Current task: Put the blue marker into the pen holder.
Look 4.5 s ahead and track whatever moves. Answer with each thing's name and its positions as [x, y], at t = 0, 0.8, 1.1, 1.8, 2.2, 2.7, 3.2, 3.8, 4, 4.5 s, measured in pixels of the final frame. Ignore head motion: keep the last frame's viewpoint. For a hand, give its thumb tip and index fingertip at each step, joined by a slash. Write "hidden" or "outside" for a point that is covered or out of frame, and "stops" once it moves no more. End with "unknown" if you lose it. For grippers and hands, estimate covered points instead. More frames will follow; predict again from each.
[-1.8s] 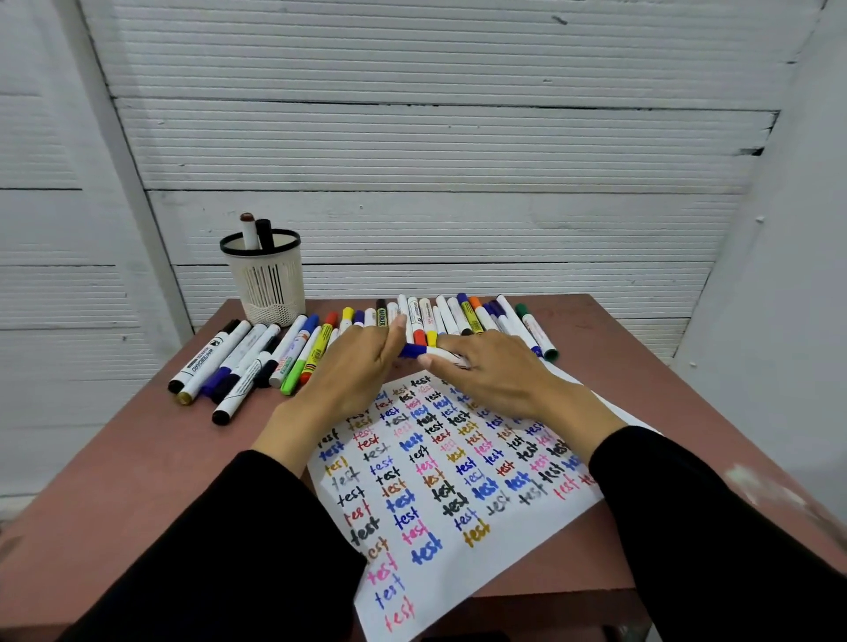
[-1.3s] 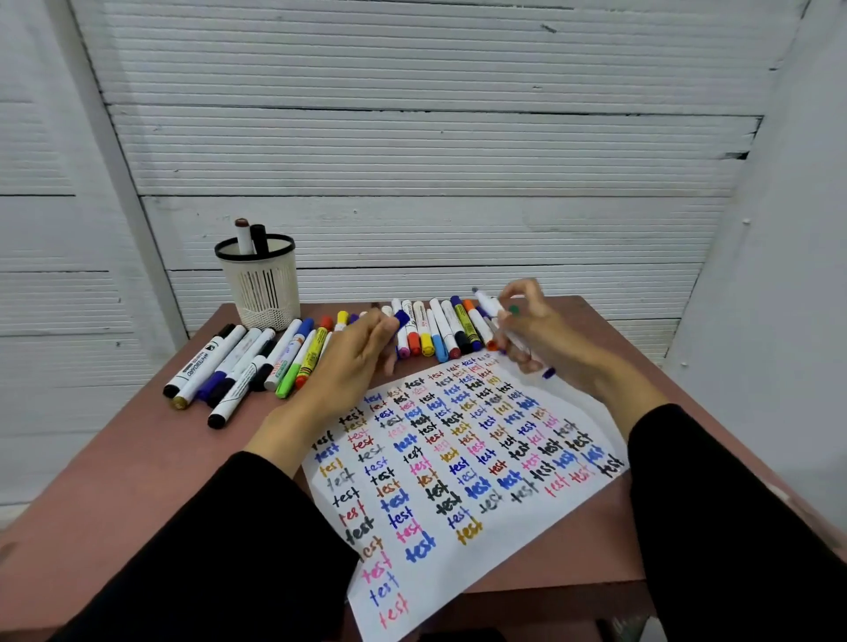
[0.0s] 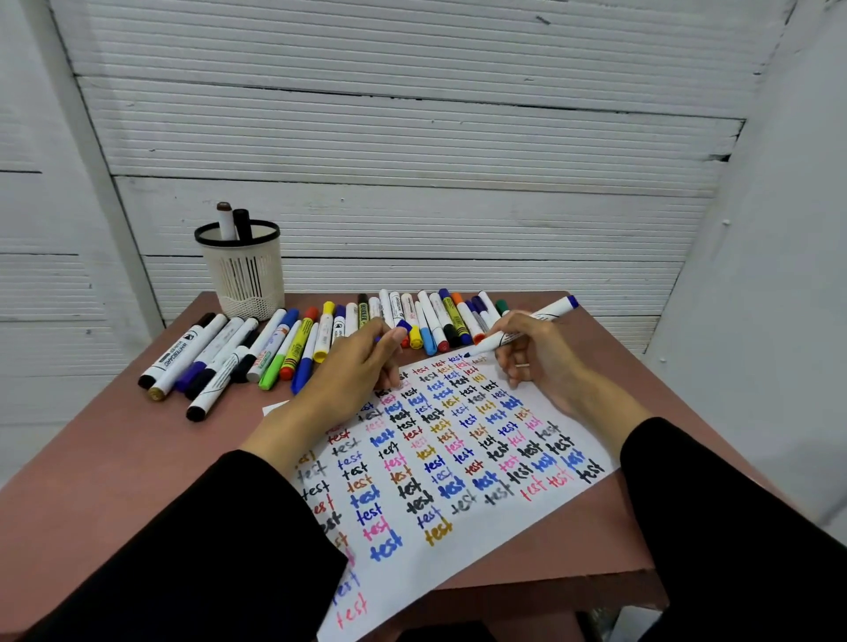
white marker with blue cap: [521, 327] [518, 324] [535, 326] [531, 332] [532, 333] [531, 333] [535, 329] [539, 322] [526, 315] [484, 324]
right hand: [493, 327]/[490, 339] [496, 318]/[487, 329] [489, 334]/[498, 333] [486, 349]/[500, 353] [487, 354]/[505, 358] [488, 351]/[498, 350] [491, 345]/[511, 353] [490, 320]/[513, 326] [492, 304]/[483, 315] [482, 314]/[488, 323]

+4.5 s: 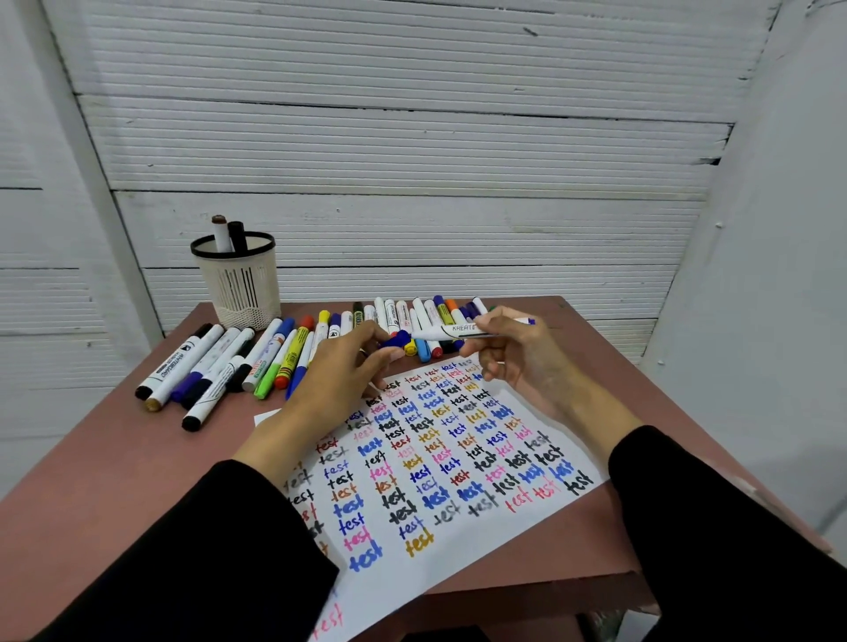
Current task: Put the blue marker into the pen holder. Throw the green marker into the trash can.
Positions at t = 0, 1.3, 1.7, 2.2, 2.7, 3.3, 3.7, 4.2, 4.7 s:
white marker with blue cap: [472, 330] [262, 243] [185, 211] [217, 233] [204, 242] stops
white marker with green cap: [496, 319] [496, 319] [496, 319] [496, 319] [532, 320] [530, 297] [447, 316] [430, 347] [523, 317]
left hand: [396, 346]/[391, 343] [248, 222]/[237, 204] [176, 189]/[163, 165] [212, 220]/[208, 216] [405, 370]/[407, 346] [416, 357]/[415, 314] [405, 327]/[407, 326] [389, 316]/[374, 359] [382, 306]/[373, 355]
right hand: [472, 320]/[478, 329] [395, 340]/[392, 319] [372, 350]/[376, 326] [378, 343]/[380, 323] [521, 340]/[507, 348] [526, 316]/[529, 329] [468, 325]/[459, 304] [408, 352]/[419, 359] [502, 307]/[492, 301]

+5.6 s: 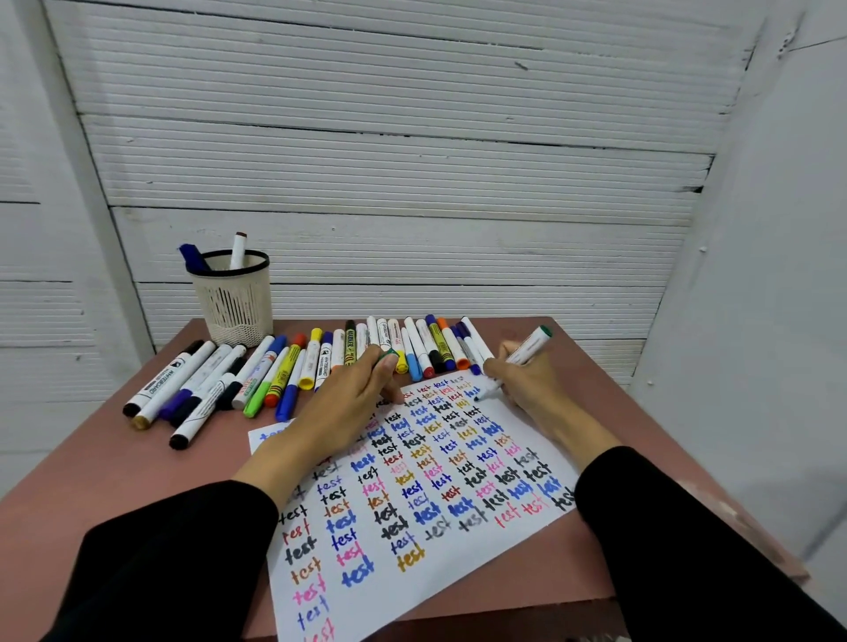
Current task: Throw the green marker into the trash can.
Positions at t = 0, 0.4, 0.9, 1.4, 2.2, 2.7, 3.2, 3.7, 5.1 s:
white marker with green cap: [516, 360] [522, 355] [516, 357] [517, 357] [516, 346] [465, 348] [456, 353] [436, 351] outside
left hand: [395, 358]/[393, 381] [395, 357]/[391, 381] [395, 357]/[392, 379] [395, 358]/[392, 381] [399, 361]/[399, 368] [396, 364]/[399, 366] [402, 357]/[404, 372] [405, 358]/[409, 357] [711, 383]/[700, 359]
right hand: [485, 372]/[504, 370] [485, 357]/[498, 366] [480, 366]/[495, 371] [485, 364]/[499, 364] [478, 335]/[479, 347] [453, 349]/[460, 348] [463, 354]/[467, 355] [460, 354]/[449, 332] outside

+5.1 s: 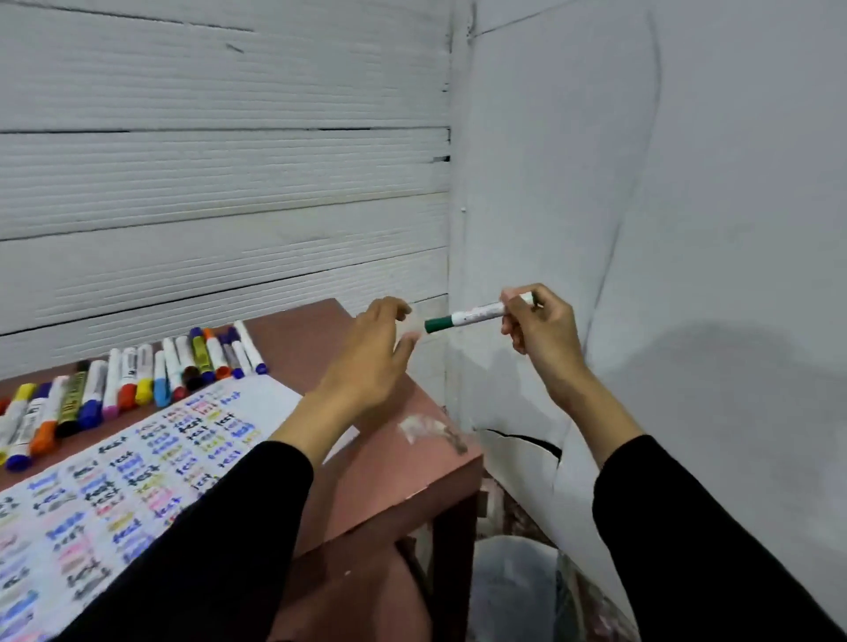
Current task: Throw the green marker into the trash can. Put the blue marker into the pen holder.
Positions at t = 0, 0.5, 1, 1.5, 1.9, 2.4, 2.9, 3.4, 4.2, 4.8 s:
white marker with green cap: [478, 314] [539, 523] [506, 637] hidden hidden hidden hidden hidden hidden hidden
long white marker with blue ends: [250, 347] [250, 347] [250, 347] [250, 347] [250, 347] [250, 338] [283, 333] [202, 344] [129, 397] [186, 355]
left hand: [415, 328]/[409, 309] [432, 378]/[417, 393] [429, 375]/[417, 396] [350, 341]/[348, 348] [110, 426]/[113, 409] [119, 441]/[117, 399] [115, 395]/[113, 367] [85, 375]/[97, 351] [32, 370]/[40, 442] [22, 371]/[41, 427]
right hand: [505, 292]/[501, 304] [520, 525]/[531, 529] [528, 549]/[524, 557] [432, 354]/[425, 361] [227, 382]/[223, 390] [252, 352]/[253, 353] [293, 324]/[301, 327] [235, 313]/[231, 325] [63, 410]/[79, 398] [120, 370]/[129, 366]

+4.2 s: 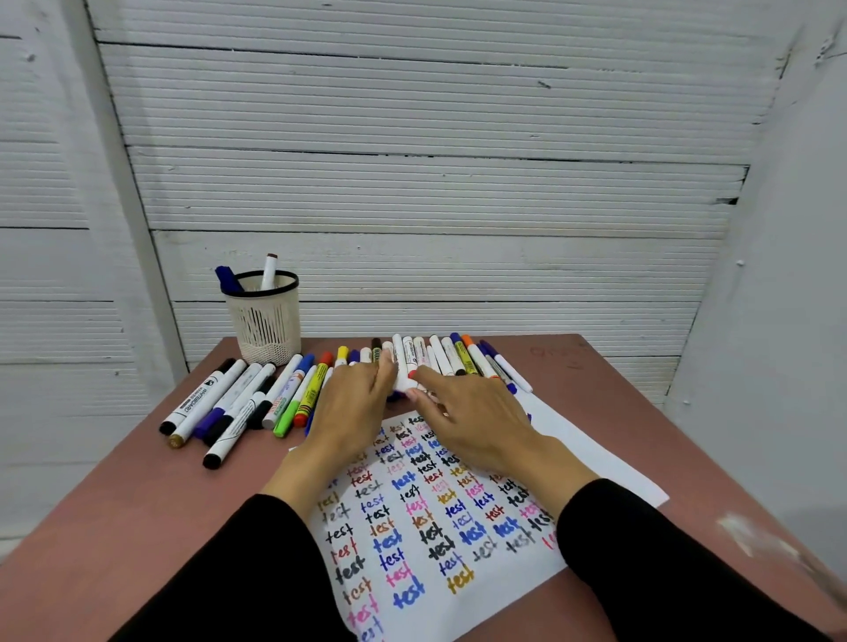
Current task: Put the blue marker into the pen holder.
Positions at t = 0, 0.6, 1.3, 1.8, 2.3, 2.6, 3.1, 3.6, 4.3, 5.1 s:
long white marker with blue ends: [421, 384] [470, 361] [554, 370] [554, 359] [556, 359] [558, 358] [559, 354] [569, 345] [525, 353] [452, 357]
left hand: [392, 346]/[378, 405] [388, 344]/[382, 393] [407, 362]/[412, 381] [411, 368]/[406, 372] [411, 368]/[407, 373] [412, 369]/[407, 374] [413, 370]/[408, 374] [420, 366]/[420, 360] [432, 378]/[434, 371] [400, 344]/[408, 337]
right hand: [410, 387]/[409, 378] [447, 363]/[448, 361] [497, 365]/[504, 383] [504, 386]/[520, 390] [511, 382]/[524, 392] [514, 381]/[527, 386] [517, 375]/[527, 366] [514, 327]/[520, 359] [499, 335]/[509, 349] [477, 365]/[475, 356]

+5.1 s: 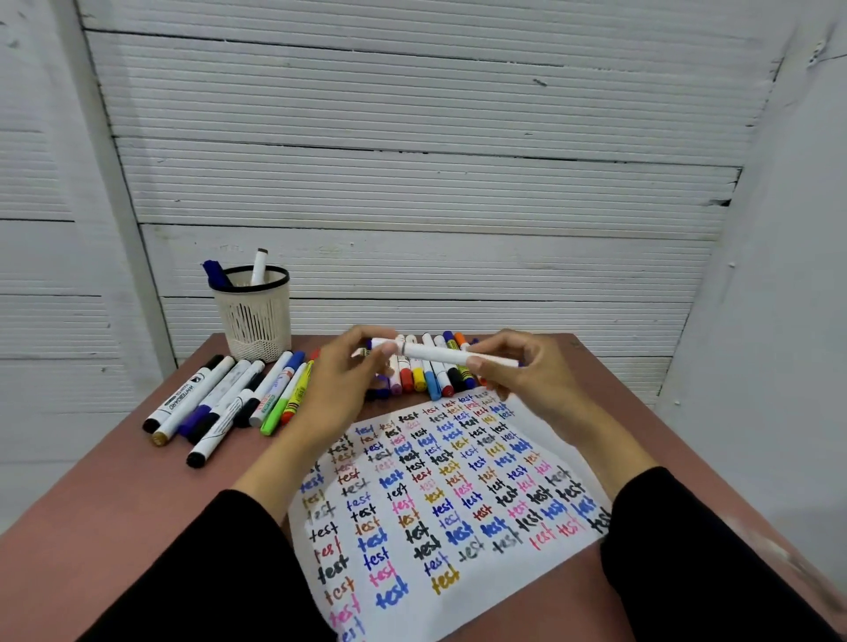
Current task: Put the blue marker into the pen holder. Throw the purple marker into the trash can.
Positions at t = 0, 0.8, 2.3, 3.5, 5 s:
long white marker with blue ends: [443, 355] [391, 344] [228, 264] [248, 274] [248, 274]
slim marker with purple cap: [492, 360] [492, 360] [492, 360] [503, 363] [471, 355]
left hand: [391, 341]/[400, 334] [345, 320]/[359, 312] [221, 237]/[219, 221] [425, 420]/[422, 370] [389, 336]/[380, 382]
right hand: [469, 363]/[467, 354] [435, 366]/[431, 360] [369, 384]/[367, 364] [508, 379]/[508, 391] [465, 359]/[457, 351]

